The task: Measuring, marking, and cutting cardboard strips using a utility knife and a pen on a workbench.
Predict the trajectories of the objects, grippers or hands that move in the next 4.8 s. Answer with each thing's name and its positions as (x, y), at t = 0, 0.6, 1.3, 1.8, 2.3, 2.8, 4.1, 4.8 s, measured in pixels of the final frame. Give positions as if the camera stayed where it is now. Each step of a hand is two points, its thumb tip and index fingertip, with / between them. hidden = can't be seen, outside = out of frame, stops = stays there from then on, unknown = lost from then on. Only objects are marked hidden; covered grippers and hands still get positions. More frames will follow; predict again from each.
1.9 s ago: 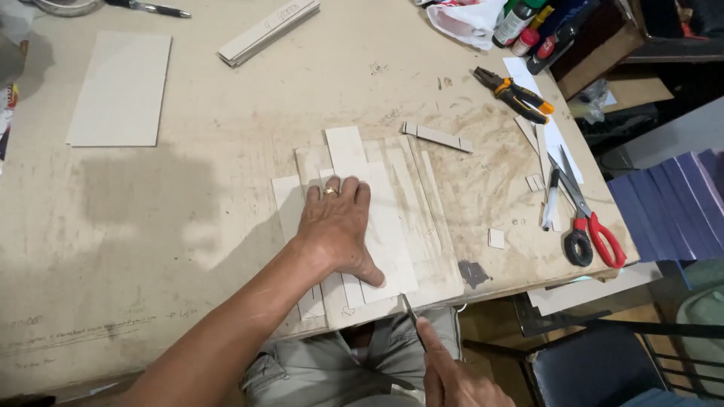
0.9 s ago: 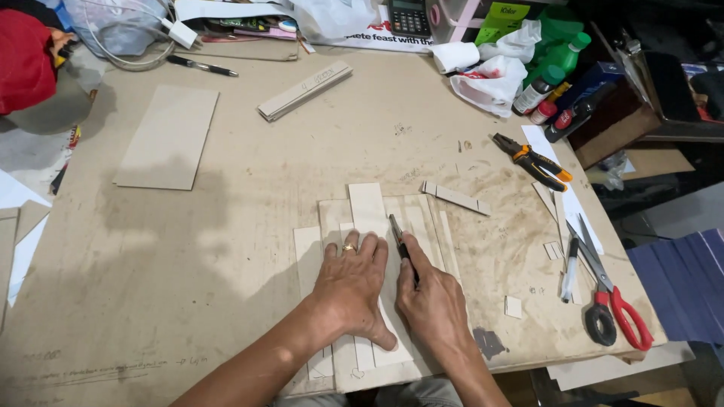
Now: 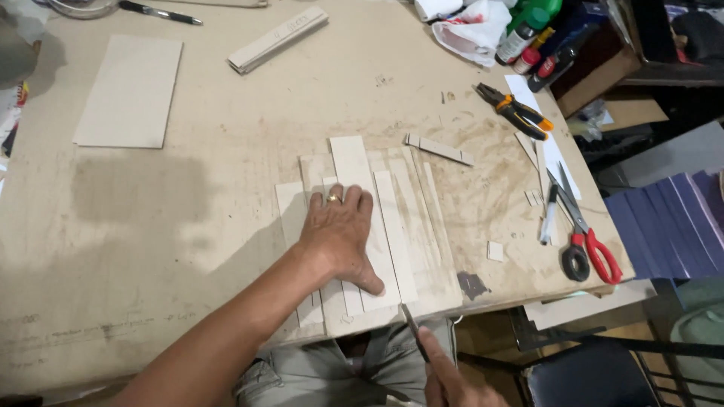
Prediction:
black utility knife: (420, 340) (424, 245) (422, 251) (454, 215) stops
gray pen with black grip: (549, 214) (549, 214) (549, 214) (555, 195) (539, 220) (452, 274) (465, 263) (408, 259)
narrow cardboard strip: (395, 235) (395, 233) (343, 236) (317, 258) (349, 269) (355, 269) (352, 270) (361, 261)
left hand: (378, 296)/(366, 203) (377, 297)/(367, 197) (350, 275)/(364, 279) (301, 302)/(307, 280) (330, 312)/(335, 294) (333, 313)/(332, 293) (334, 307)/(329, 294) (352, 291)/(348, 276)
right hand: (436, 367)/(423, 332) (401, 276)/(423, 245) (441, 273)/(437, 238) (548, 205)/(554, 199) (549, 215)/(539, 198) (427, 251)/(422, 230) (429, 257)/(422, 252) (375, 265)/(367, 267)

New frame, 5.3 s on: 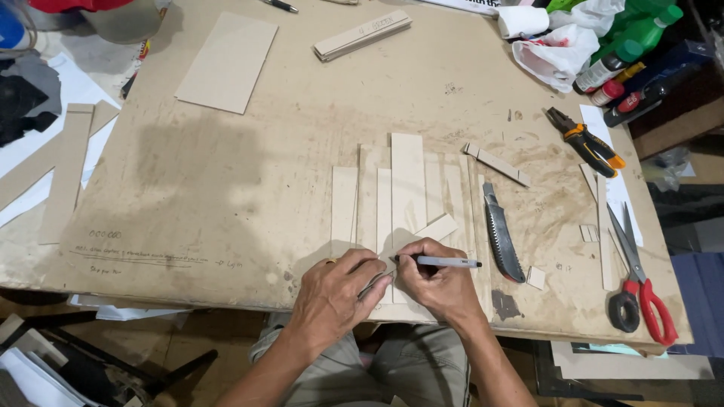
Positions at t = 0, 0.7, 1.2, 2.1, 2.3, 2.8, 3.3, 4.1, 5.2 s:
gray pen with black grip: (438, 261) (451, 258) (463, 243) (469, 243) (470, 242) (479, 237) (485, 233) (492, 229) (584, 290)
right hand: (404, 260)/(398, 261) (416, 258)/(408, 260) (427, 242)/(421, 245) (431, 243)/(428, 249) (434, 244)/(428, 246) (442, 238)/(438, 242) (445, 231)/(441, 234) (454, 230)/(447, 229) (536, 269)/(535, 269)

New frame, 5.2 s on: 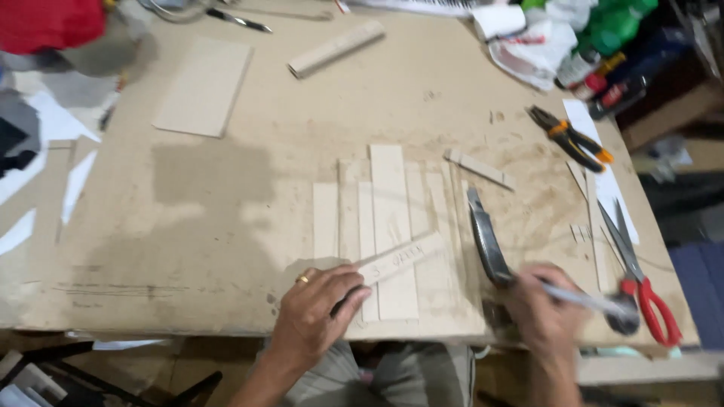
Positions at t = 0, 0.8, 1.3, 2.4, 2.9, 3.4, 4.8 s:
gray pen with black grip: (571, 296) (588, 316) (580, 281) (544, 246) stops
narrow cardboard strip: (385, 265) (346, 37) (333, 58) stops
left hand: (367, 294)/(361, 282) (334, 69)/(320, 55) (346, 73)/(322, 29) (338, 306)/(321, 258) (320, 295)/(314, 260) (328, 302)/(313, 261) (288, 271)/(280, 220)
right hand: (523, 277)/(522, 277) (567, 289)/(561, 292) (574, 267)/(540, 298) (447, 305)/(452, 281) (480, 292)/(472, 279) (477, 288)/(482, 270) (616, 396)/(610, 395)

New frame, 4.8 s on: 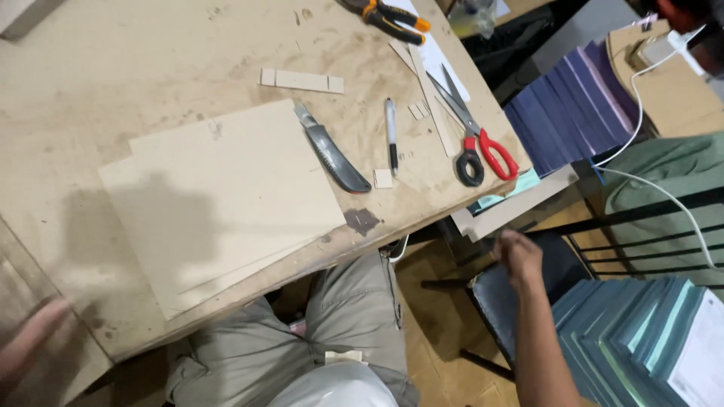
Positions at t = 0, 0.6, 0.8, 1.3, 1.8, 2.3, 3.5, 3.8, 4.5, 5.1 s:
large cardboard sheets: (226, 203) (236, 205) (242, 209) (248, 203) (210, 206) (195, 220) outside stops
stack of green printed forms: (506, 192) (518, 188) (516, 187) (498, 215) (493, 209) (487, 209) (394, 249) (315, 283) (263, 178) (234, 193)
left hand: (95, 283)/(43, 230) (179, 160)/(154, 152) (181, 170)/(159, 163) (210, 202)/(205, 192) (205, 316)/(201, 283) (202, 319)/(179, 293) (336, 340)/(316, 275) (241, 308)/(236, 270) (166, 284)/(161, 256) (131, 263)/(131, 228)
right hand: (501, 237)/(497, 238) (502, 198)/(499, 199) (500, 189)/(498, 187) (491, 228)/(494, 237) (498, 210)/(494, 207) (481, 214)/(488, 213) unknown

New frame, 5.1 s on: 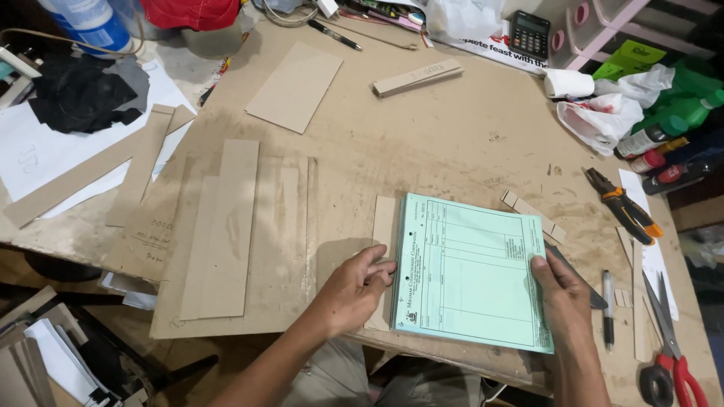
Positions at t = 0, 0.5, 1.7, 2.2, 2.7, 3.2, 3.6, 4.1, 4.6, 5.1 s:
short cardboard gauge with black lines: (533, 215) (533, 215) (533, 215) (533, 215) (533, 215) (593, 242) (440, 315) (436, 310) (436, 316) (354, 248)
left hand: (384, 272)/(382, 245) (388, 274)/(382, 245) (393, 272)/(387, 244) (406, 305)/(413, 250) (405, 308)/(413, 250) (415, 305)/(419, 235) (446, 347)/(454, 306) (442, 329)/(459, 307) (444, 337)/(459, 313) (367, 277)/(378, 247)
right hand: (534, 260)/(540, 248) (530, 258)/(538, 248) (532, 259)/(538, 249) (537, 276)/(538, 262) (569, 260)/(575, 240) (597, 248)/(582, 251) (466, 347)/(456, 341) (503, 356)/(487, 330) (501, 358)/(486, 333) (655, 341)/(652, 329)

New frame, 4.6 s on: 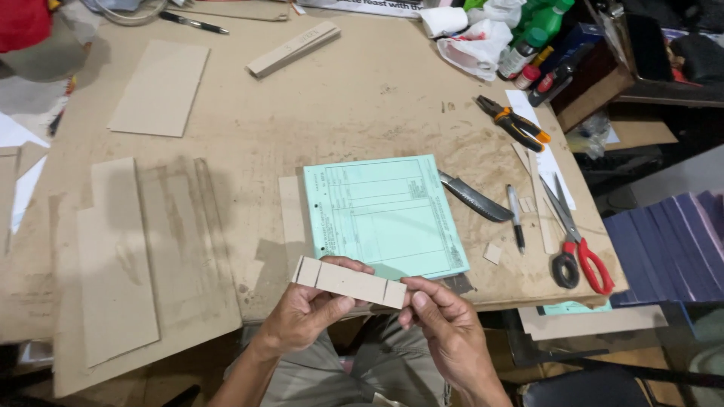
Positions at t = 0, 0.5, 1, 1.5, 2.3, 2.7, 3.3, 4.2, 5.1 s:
gray pen with black grip: (516, 217) (516, 217) (540, 207) (564, 241) (386, 239) (345, 213) (345, 212) (334, 207) (332, 207)
short cardboard gauge with black lines: (350, 282) (252, 243) (284, 212) (309, 213) (311, 206) stops
left hand: (351, 299)/(363, 272) (267, 267)/(272, 234) (291, 229)/(291, 217) (317, 228)/(316, 211) (319, 236)/(323, 212) (321, 232)/(319, 209) stops
right hand: (417, 299)/(403, 281) (552, 240)/(550, 230) (540, 230)/(553, 208) (541, 245)/(540, 238) (401, 251)/(384, 226) (363, 221)/(348, 217) (364, 222)/(348, 216) (356, 216)/(338, 211) (357, 214)/(338, 209)

